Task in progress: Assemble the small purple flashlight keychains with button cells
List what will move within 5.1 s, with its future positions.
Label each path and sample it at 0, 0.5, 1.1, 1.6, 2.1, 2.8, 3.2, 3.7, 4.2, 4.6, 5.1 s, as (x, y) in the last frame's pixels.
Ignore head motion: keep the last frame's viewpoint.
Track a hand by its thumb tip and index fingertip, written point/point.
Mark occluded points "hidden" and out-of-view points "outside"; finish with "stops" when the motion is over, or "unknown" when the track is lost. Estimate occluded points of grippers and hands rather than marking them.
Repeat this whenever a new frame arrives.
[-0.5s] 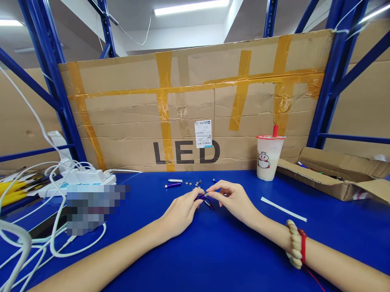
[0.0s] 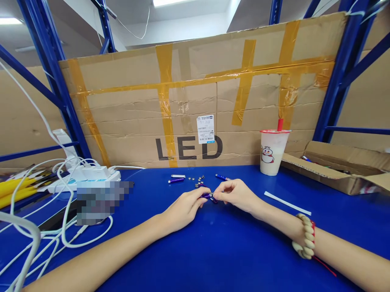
right hand: (211, 196)/(214, 199) (209, 197)/(214, 203) (207, 193)/(212, 201) (210, 192)/(209, 190) (213, 197)/(213, 198) (210, 194)/(213, 198) (209, 193)/(214, 199) (210, 192)/(209, 188) (210, 197)/(213, 197) (210, 199)/(213, 199) (209, 198)/(212, 200)

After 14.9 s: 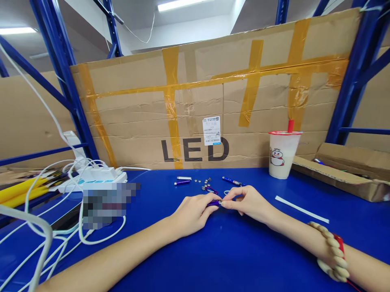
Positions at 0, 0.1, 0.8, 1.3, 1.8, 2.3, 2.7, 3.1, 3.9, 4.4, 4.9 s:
left hand: (217, 206)/(222, 201) (217, 207)/(222, 202) (216, 211)/(220, 205) (216, 210)/(217, 208) (216, 206)/(224, 199) (216, 205)/(221, 202) (214, 203)/(219, 200) (215, 206)/(220, 206) stops
right hand: (220, 203)/(223, 205) (220, 204)/(223, 206) (218, 208)/(224, 210) (218, 208)/(223, 209) (218, 199)/(220, 206) (218, 202)/(223, 206) (218, 201)/(218, 196) (219, 208)/(218, 201) stops

